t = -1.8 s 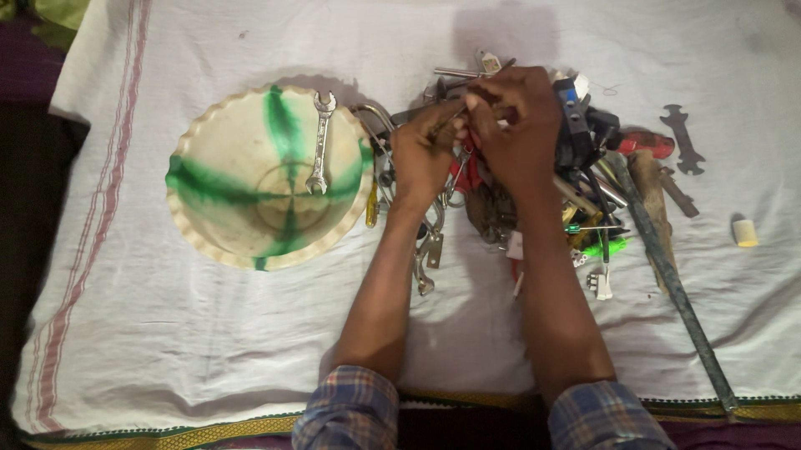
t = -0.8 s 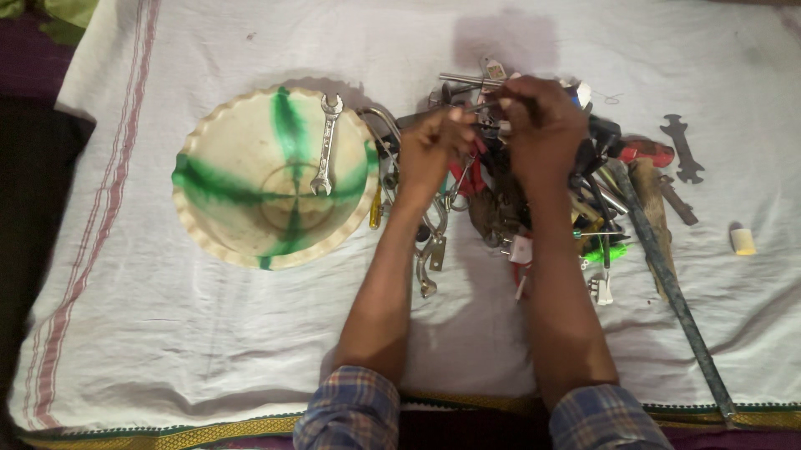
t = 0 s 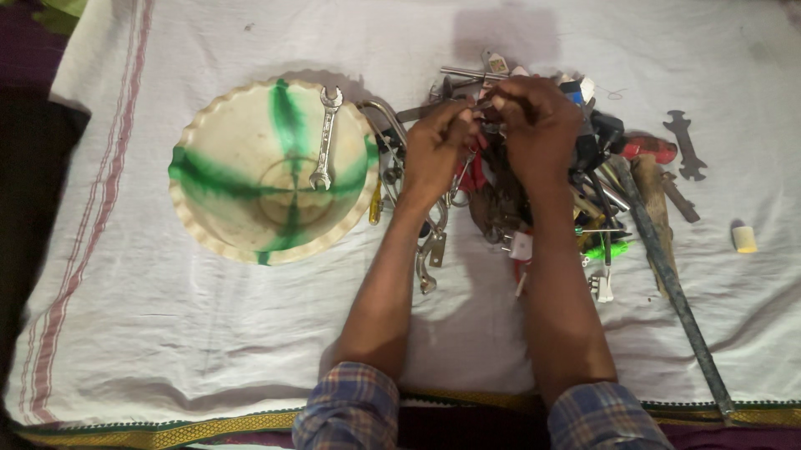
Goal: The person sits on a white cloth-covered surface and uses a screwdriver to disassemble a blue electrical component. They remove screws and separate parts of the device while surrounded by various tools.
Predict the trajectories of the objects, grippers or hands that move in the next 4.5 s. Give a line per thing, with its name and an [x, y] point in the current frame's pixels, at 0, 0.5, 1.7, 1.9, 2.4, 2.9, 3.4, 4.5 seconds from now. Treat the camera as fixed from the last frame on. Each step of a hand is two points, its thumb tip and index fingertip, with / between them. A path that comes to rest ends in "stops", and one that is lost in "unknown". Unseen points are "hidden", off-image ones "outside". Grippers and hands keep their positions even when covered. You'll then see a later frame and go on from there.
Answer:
thin metal rod: [478, 110] [472, 105] [461, 101] [460, 104] [481, 104] [496, 112] [487, 119] [459, 128]
dark maroon cleaning rag: [516, 105] [502, 96] [501, 108] [492, 109] [538, 95] [549, 89] [534, 100] [483, 121]
left hand: [466, 117]/[470, 105] [458, 111]/[468, 93] [445, 104]/[455, 92] [445, 105]/[456, 93] [450, 111]/[463, 100] [469, 123]/[480, 135] [471, 131]/[479, 128] [455, 129]/[463, 131]
right hand: [500, 99]/[501, 87] [484, 116]/[497, 79] [490, 103]/[489, 91] [480, 109]/[478, 90] [526, 94]/[530, 81] [538, 88]/[540, 75] [519, 100]/[523, 88] [467, 125]/[475, 123]

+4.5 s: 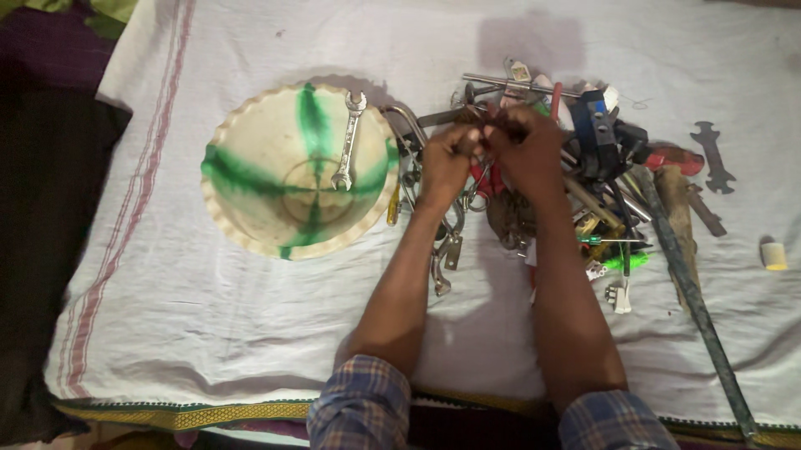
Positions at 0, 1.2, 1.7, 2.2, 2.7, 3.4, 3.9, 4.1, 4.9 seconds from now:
thin metal rod: [481, 131] [479, 127] [488, 118] [489, 116] [502, 115] [533, 140] [527, 152] [514, 149] [496, 155]
dark maroon cleaning rag: [506, 125] [518, 123] [531, 114] [536, 114] [559, 99] [578, 93] [549, 132] [528, 139] [527, 150]
left hand: [477, 133]/[484, 134] [470, 132]/[473, 120] [468, 128]/[472, 118] [468, 124]/[471, 113] [474, 125]/[478, 120] [523, 157]/[529, 150] [519, 155]/[530, 153] [512, 156]/[521, 150] [504, 161]/[512, 159]
right hand: [489, 128]/[497, 126] [501, 117]/[504, 110] [516, 106]/[518, 96] [515, 108]/[520, 97] [542, 97]/[554, 88] [560, 95]/[567, 83] [545, 121]/[535, 139] [529, 126]/[531, 149] [514, 143]/[522, 148]

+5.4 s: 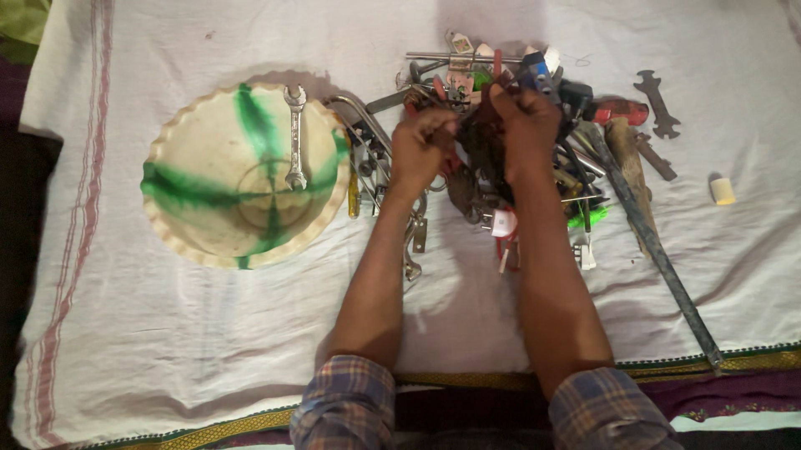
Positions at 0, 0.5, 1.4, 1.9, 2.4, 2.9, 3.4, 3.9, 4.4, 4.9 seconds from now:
thin metal rod: [461, 117] [444, 104] [419, 100] [432, 112] [431, 113] [429, 116] [424, 115] [429, 124] [432, 117] [429, 125]
dark maroon cleaning rag: [488, 112] [469, 116] [470, 121] [468, 109] [471, 122] [462, 123] [461, 129] [459, 133] [461, 126] [455, 133]
left hand: [453, 125]/[458, 119] [438, 109]/[438, 98] [396, 91]/[401, 93] [430, 99]/[433, 99] [421, 98]/[423, 96] [423, 103]/[424, 97] [415, 101]/[417, 92] [420, 99]/[419, 80] [425, 102]/[430, 86] [424, 99]/[427, 82]
right hand: [495, 88]/[496, 100] [459, 113]/[459, 111] [467, 125]/[470, 112] [450, 107]/[457, 95] [451, 130]/[456, 119] [444, 132]/[449, 124] [441, 143]/[449, 134] [438, 149]/[439, 141] [438, 133]/[438, 121] [435, 145]/[434, 139]

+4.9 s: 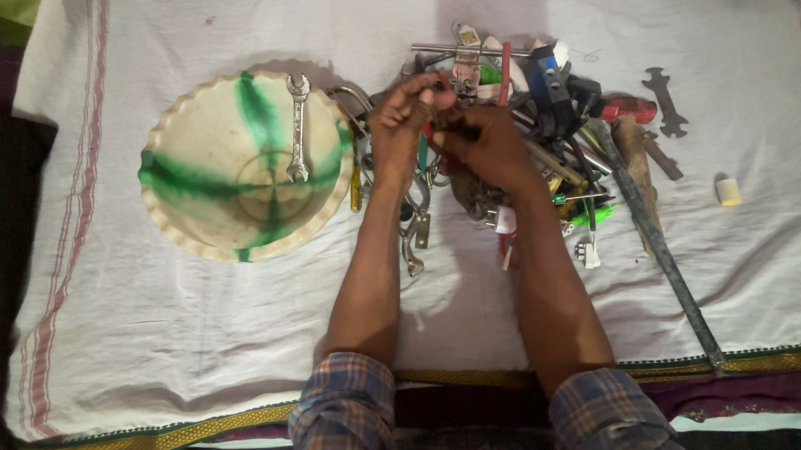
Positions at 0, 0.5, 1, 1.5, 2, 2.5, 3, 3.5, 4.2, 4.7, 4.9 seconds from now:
thin metal rod: [433, 120] [439, 117] [381, 69] [331, 136] [290, 189] stops
dark maroon cleaning rag: [461, 129] [464, 131] [410, 104] [344, 129] [533, 62] [515, 92] [520, 97] [548, 90] [612, 100] [595, 102] [606, 101]
left hand: [429, 93]/[433, 75] [436, 95]/[437, 78] [417, 97]/[432, 93] [399, 102]/[427, 90] [404, 88]/[420, 86] [443, 160]/[435, 154] [405, 147]/[411, 127] [453, 154]/[443, 129] [512, 149]/[508, 121] [507, 164]/[522, 135] [506, 175]/[519, 140]
right hand: [440, 140]/[439, 134] [443, 146]/[447, 141] [382, 117]/[388, 113] [321, 135]/[326, 112] [517, 53]/[527, 48] [495, 95]/[499, 86] [498, 97]/[504, 86] [528, 84]/[533, 76] [614, 90]/[624, 87] [593, 88]/[593, 82] [601, 81]/[603, 82]

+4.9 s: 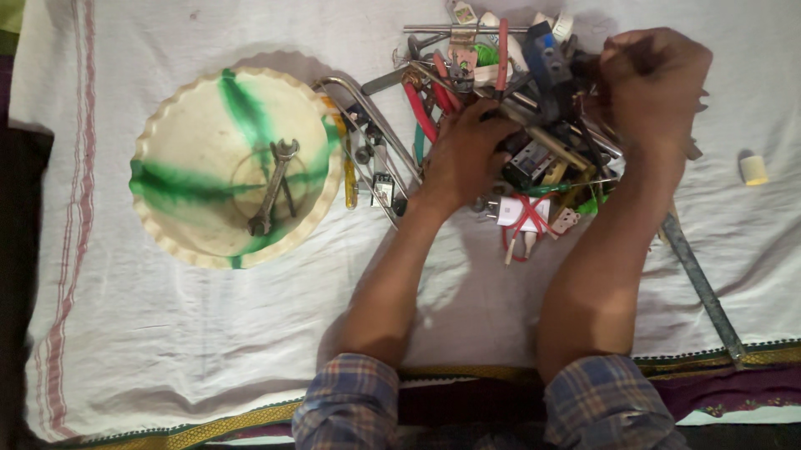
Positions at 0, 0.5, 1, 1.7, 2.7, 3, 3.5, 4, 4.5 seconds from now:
dark maroon cleaning rag: [616, 72] [584, 73] [632, 55] [576, 64] [523, 70] [521, 70] [482, 94] [484, 79] [482, 112]
blue and black lever valve: [549, 67] [533, 70] [528, 89] [438, 71] [419, 99] [423, 107] [420, 73] [433, 77] [458, 78]
left hand: [505, 161]/[518, 123] [520, 162]/[517, 132] [495, 119]/[504, 134] [405, 72]/[421, 99] [427, 132]/[416, 78] [422, 130]/[433, 78] [447, 127]/[460, 70] [423, 130]/[439, 79] [447, 130]/[448, 83]
right hand: [609, 50]/[611, 50] [570, 60]/[573, 57] [628, 36]/[632, 32] [564, 54]/[566, 54] [512, 58]/[510, 57] [509, 65]/[509, 64] [453, 113]/[456, 92] [484, 59]/[472, 71] [470, 52]/[455, 60]

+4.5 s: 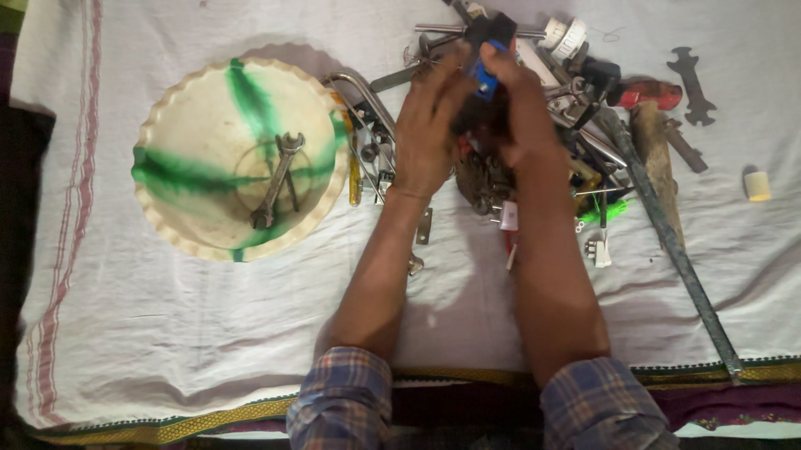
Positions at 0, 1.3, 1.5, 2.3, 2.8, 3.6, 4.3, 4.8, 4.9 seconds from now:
dark maroon cleaning rag: [498, 110] [458, 46] [460, 57] [472, 93] [472, 93] [461, 98] [480, 79] [461, 89] [458, 98]
blue and black lever valve: [483, 72] [428, 95] [426, 91] [435, 93] [435, 93] [435, 93] [438, 93] [436, 94] [430, 91]
left hand: [463, 126]/[470, 78] [404, 77]/[439, 93] [402, 75]/[438, 82] [431, 83]/[438, 71] [429, 75]/[440, 65] [417, 82]/[434, 73] [418, 82]/[433, 67] [418, 83]/[430, 70] [412, 82]/[425, 66]
right hand: [491, 49]/[475, 57] [491, 45]/[498, 39] [505, 52]/[494, 67] [472, 92]/[460, 89] [467, 105]/[457, 95] [450, 106]/[442, 94] [466, 76]/[466, 62] [443, 87]/[440, 77] [434, 108]/[441, 96]

